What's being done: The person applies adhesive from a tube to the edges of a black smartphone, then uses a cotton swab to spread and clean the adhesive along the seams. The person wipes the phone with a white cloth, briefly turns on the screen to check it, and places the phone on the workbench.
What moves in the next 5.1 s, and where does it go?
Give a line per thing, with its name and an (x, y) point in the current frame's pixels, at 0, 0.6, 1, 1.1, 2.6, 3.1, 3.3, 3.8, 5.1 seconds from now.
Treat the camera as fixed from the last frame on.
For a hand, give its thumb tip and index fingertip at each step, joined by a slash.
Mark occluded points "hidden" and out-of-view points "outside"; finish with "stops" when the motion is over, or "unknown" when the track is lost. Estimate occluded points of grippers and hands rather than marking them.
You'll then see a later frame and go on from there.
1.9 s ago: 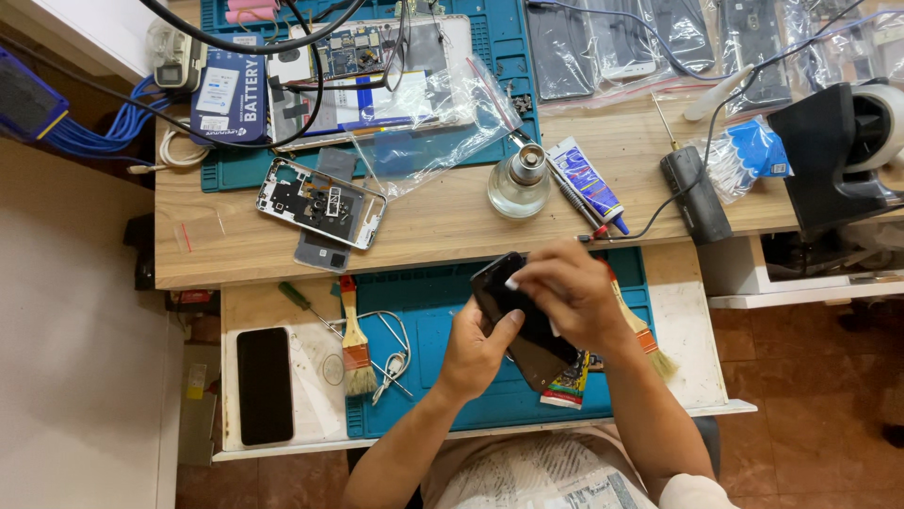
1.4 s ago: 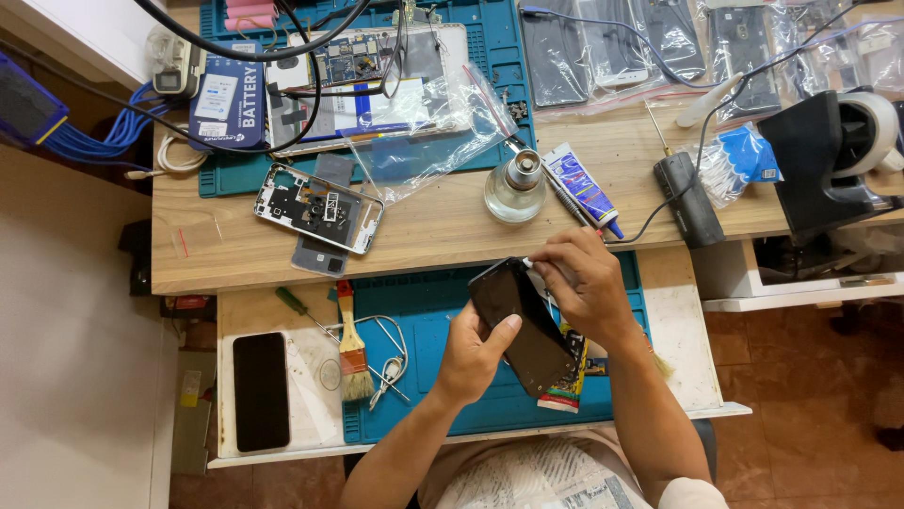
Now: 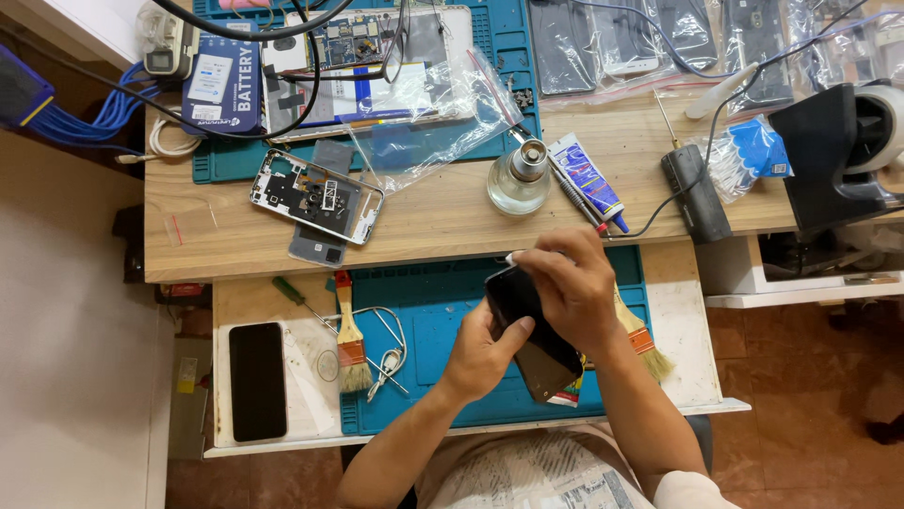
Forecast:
black smartphone: (534, 336) (536, 351) (529, 331) (528, 331) (515, 318) (497, 302) (496, 300) (500, 302) (483, 305)
white cloth: (511, 259) (491, 286) (543, 276) (547, 272) (593, 294) (578, 303) (574, 300) (577, 304) (555, 349)
left hand: (525, 323)/(531, 314) (528, 325)/(533, 320) (524, 324)/(524, 318) (525, 325)/(525, 319) (515, 315)/(517, 305) (501, 327)/(492, 278) (505, 330)/(493, 284) (508, 329)/(503, 286) (473, 305)/(473, 265)
right hand: (531, 263)/(518, 263) (509, 286)/(497, 294) (548, 279)/(542, 281) (555, 273)/(549, 272) (585, 260)/(581, 256) (568, 267)/(571, 266) (563, 273)/(567, 268) (564, 271)/(559, 259) (579, 294)/(535, 299)

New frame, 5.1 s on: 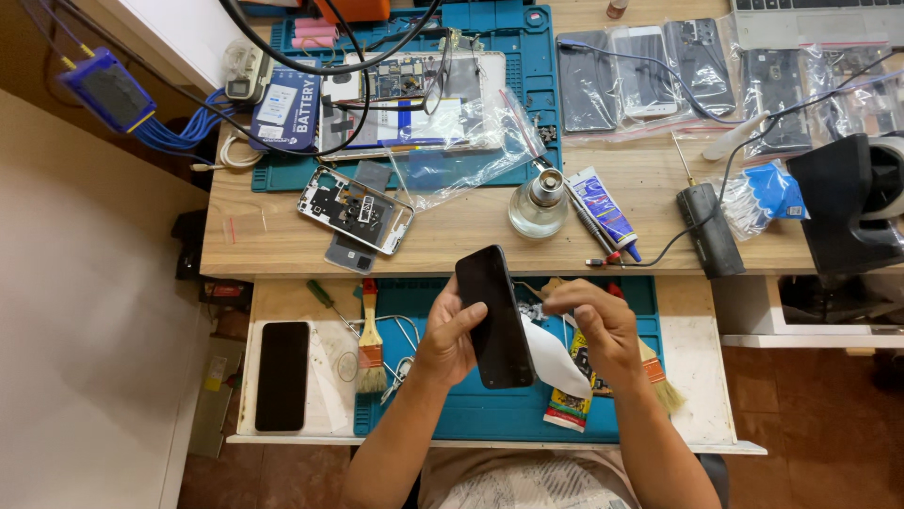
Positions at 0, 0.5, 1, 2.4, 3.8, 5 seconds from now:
black smartphone: (494, 317) (507, 320) (503, 322) (493, 313) (491, 315) (491, 260)
black charging cable: (679, 233) (679, 233) (679, 233) (679, 233) (679, 233) (717, 225)
left hand: (485, 316)/(488, 280) (508, 321)/(498, 286) (507, 323)/(498, 285) (453, 303)/(477, 261) (449, 301)/(469, 262) (479, 266)/(482, 260)
right hand: (583, 311)/(542, 313) (593, 324)/(535, 298) (609, 326)/(533, 300) (562, 313)/(543, 301) (572, 320)/(524, 300) (612, 274)/(611, 268)

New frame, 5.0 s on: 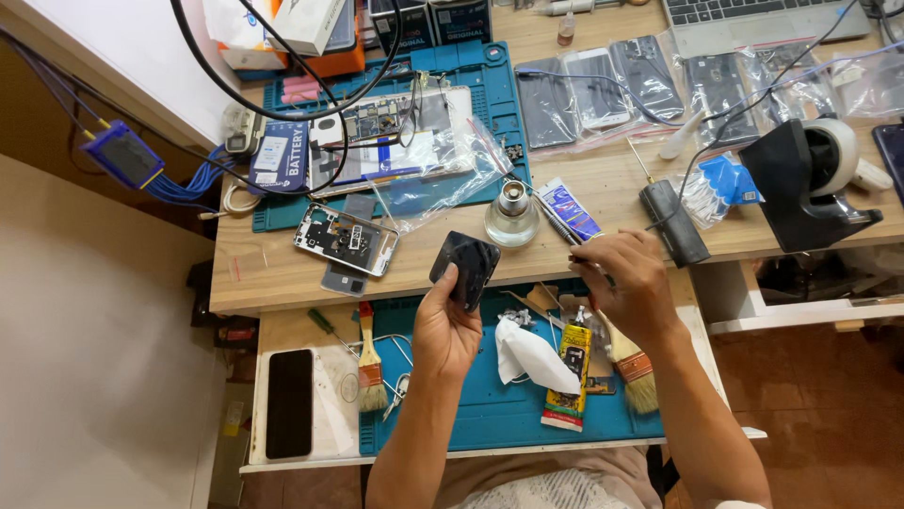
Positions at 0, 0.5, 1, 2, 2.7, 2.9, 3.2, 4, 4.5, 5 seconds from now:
black smartphone: (465, 269) (487, 255) (499, 249) (493, 251) (493, 247) (505, 249) (508, 248) (503, 248) (512, 227) (584, 169)
black charging cable: (667, 216) (678, 209) (696, 207) (695, 214) (694, 216) (694, 216) (694, 216) (694, 216) (692, 211) (733, 205)
left hand: (454, 275)/(457, 270) (481, 262)/(473, 248) (494, 259)/(479, 240) (502, 270)/(464, 249) (498, 265)/(463, 239) (508, 268)/(475, 242) (506, 269)/(479, 245) (503, 268)/(474, 243) (521, 245)/(488, 217) (597, 198)/(572, 175)
right hand: (577, 270)/(572, 264) (567, 274)/(568, 272) (574, 273)/(573, 271) (574, 279)/(568, 282) (573, 298)/(601, 235) (556, 315)/(598, 228) (556, 317)/(595, 230) (563, 308)/(590, 235) (583, 273)/(584, 260) (626, 252)/(630, 249)

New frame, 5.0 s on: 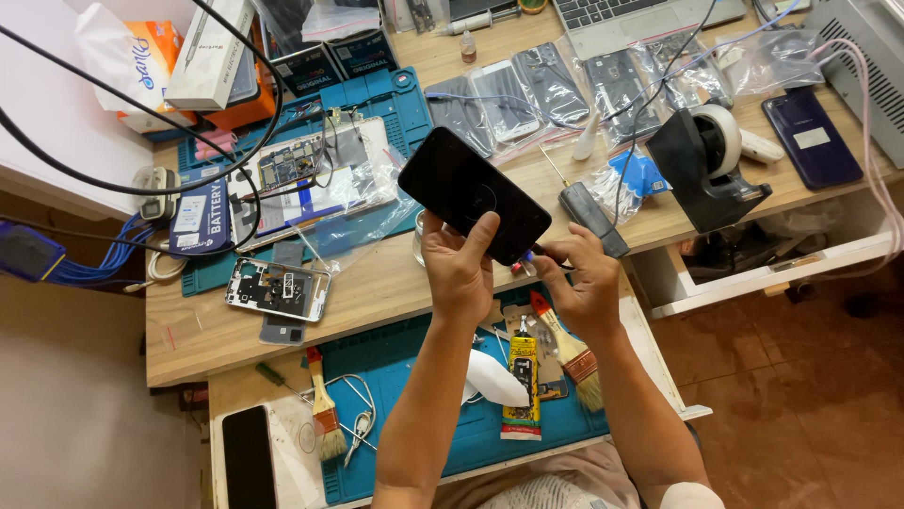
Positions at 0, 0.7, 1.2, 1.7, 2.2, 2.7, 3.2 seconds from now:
black smartphone: (475, 195) (496, 189) (511, 195) (514, 201) (508, 196) (497, 199) (510, 192)
black charging cable: (617, 209) (625, 209) (650, 212) (644, 219) (652, 218) (639, 222) (645, 223)
left hand: (492, 221)/(464, 202) (471, 205)/(475, 186) (448, 215)/(490, 185) (468, 228)/(509, 199) (473, 343)/(473, 323) (461, 354)/(463, 334) (475, 360)/(478, 336)
right hand: (536, 265)/(540, 261) (550, 254)/(546, 268) (509, 264)/(576, 181) (515, 263)/(571, 160) (518, 251)/(534, 146) (507, 251)/(517, 153) (511, 242)/(532, 153)

